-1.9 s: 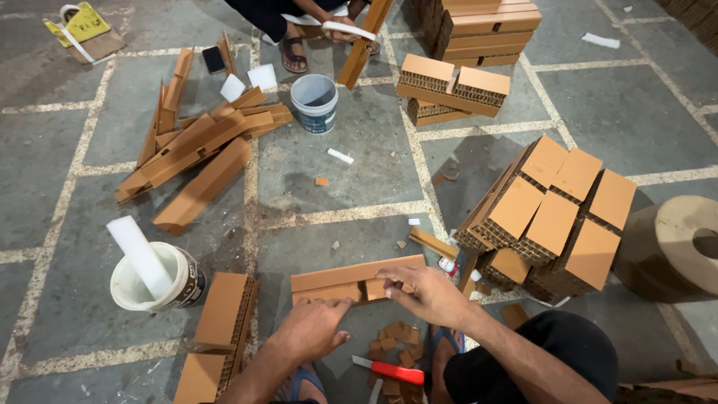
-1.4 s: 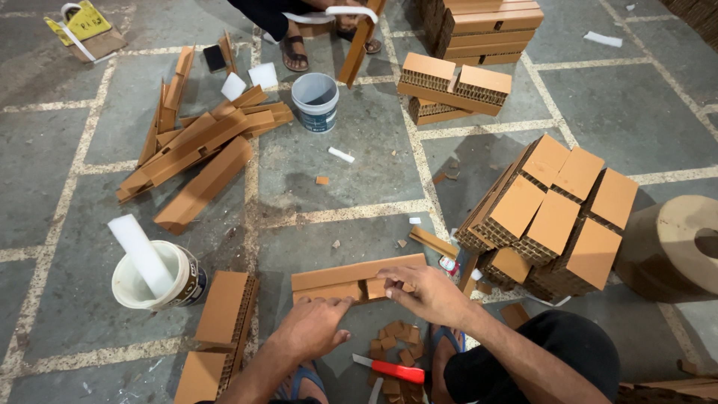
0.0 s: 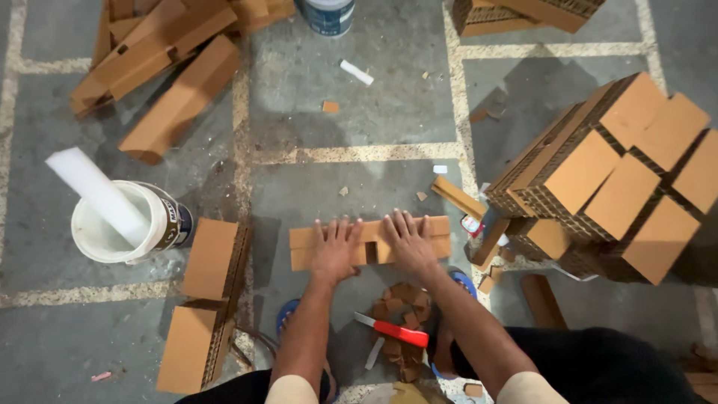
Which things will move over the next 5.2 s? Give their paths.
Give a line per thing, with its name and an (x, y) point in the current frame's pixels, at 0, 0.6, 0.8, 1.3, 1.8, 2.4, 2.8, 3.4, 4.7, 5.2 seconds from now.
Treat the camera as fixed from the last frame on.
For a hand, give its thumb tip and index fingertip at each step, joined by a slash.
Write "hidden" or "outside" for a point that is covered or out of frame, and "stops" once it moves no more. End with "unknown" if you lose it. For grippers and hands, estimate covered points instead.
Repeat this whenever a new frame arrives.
left hand: (355, 273)/(357, 220) (359, 261)/(354, 227) (357, 257)/(347, 229) (355, 263)/(354, 228) (358, 263)/(356, 224) (380, 217)/(360, 208) (366, 212)/(347, 208) (296, 230)/(295, 240) (307, 235)/(289, 230) (368, 225)/(360, 215)
right hand: (394, 261)/(389, 217) (354, 252)/(356, 214) (335, 227)/(340, 203) (388, 221)/(397, 210) (394, 233)/(398, 204) (389, 257)/(382, 222) (390, 259)/(381, 222) (391, 266)/(378, 226) (431, 214)/(447, 201) (373, 225)/(377, 209)

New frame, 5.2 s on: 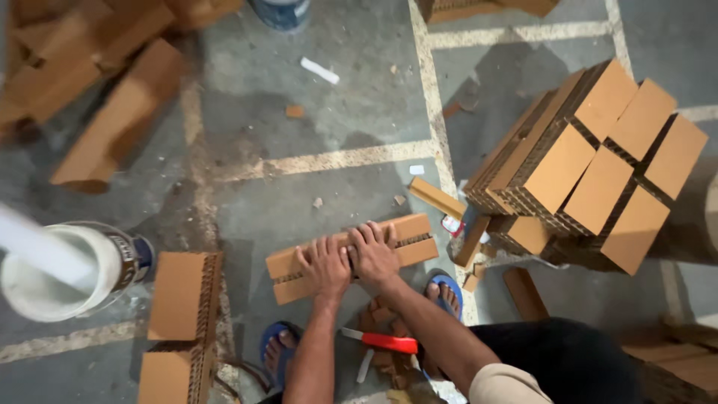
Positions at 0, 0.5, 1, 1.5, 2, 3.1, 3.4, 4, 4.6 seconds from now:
left hand: (345, 250)/(335, 239) (340, 246)/(325, 237) (315, 252)/(301, 242) (354, 239)/(336, 229) (347, 240)/(336, 231) (354, 237)/(334, 231) (349, 232)/(336, 234) (293, 251)/(284, 245) (331, 244)/(319, 237)
right hand: (350, 250)/(353, 232) (355, 245)/(357, 225) (403, 226)/(407, 215) (365, 238)/(372, 217) (361, 232)/(361, 224) (354, 238)/(358, 220) (355, 231)/(358, 224) (386, 220)/(392, 200) (362, 236)/(366, 212)

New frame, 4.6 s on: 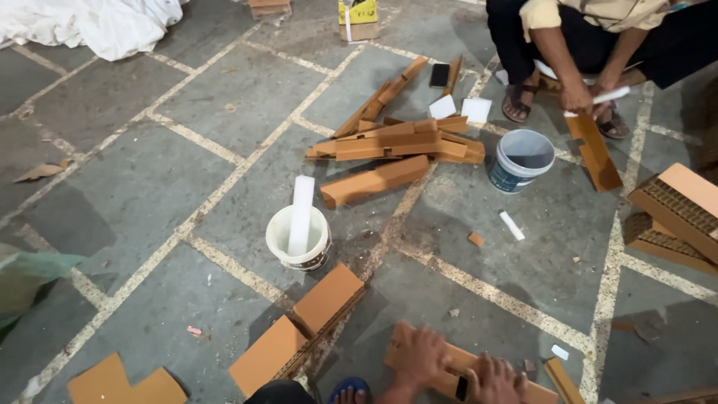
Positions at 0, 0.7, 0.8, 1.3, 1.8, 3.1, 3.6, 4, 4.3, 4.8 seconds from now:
long notched cardboard block: (467, 374) (472, 390) (473, 385) (466, 373) (474, 378) (485, 354) (493, 357) outside stops
notched brown cardboard angle strip: (586, 132) (586, 132) (586, 132) (586, 132) (586, 132) (585, 233) (577, 253) (522, 304) (495, 306) (435, 256)
left hand: (444, 353)/(436, 340) (459, 367)/(450, 343) (437, 355)/(428, 327) (400, 325)/(398, 323) (389, 319)/(390, 325) (464, 385)/(456, 345) (468, 380)/(461, 340) (482, 335)/(488, 325) (493, 379)/(499, 347) (464, 346)/(466, 316)
right hand: (473, 369)/(488, 351) (475, 373)/(485, 358) (486, 383)/(502, 363) (526, 376)/(530, 377) (572, 392)/(559, 403) (540, 301)/(555, 303) (528, 298)/(525, 314) (495, 364)/(491, 350) outside/(523, 378) outside/(560, 395)

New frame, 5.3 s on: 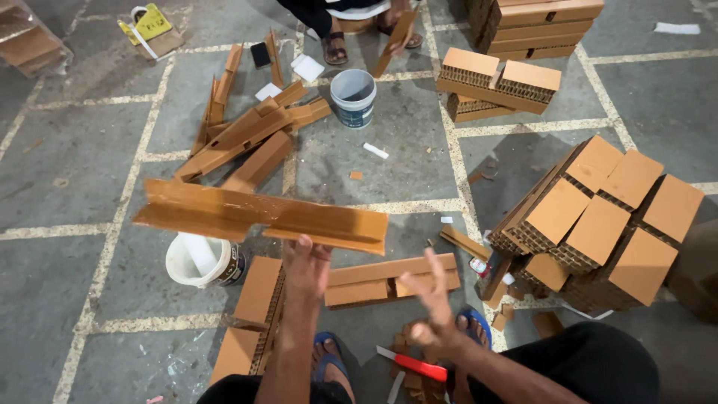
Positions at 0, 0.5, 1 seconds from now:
notched brown cardboard angle strip: (264, 215) (331, 206) (329, 204)
left hand: (312, 239)/(312, 218) (395, 276)/(392, 252) (396, 259)/(391, 260)
right hand: (413, 324)/(411, 268) (398, 296)/(406, 249) (396, 283)/(395, 271)

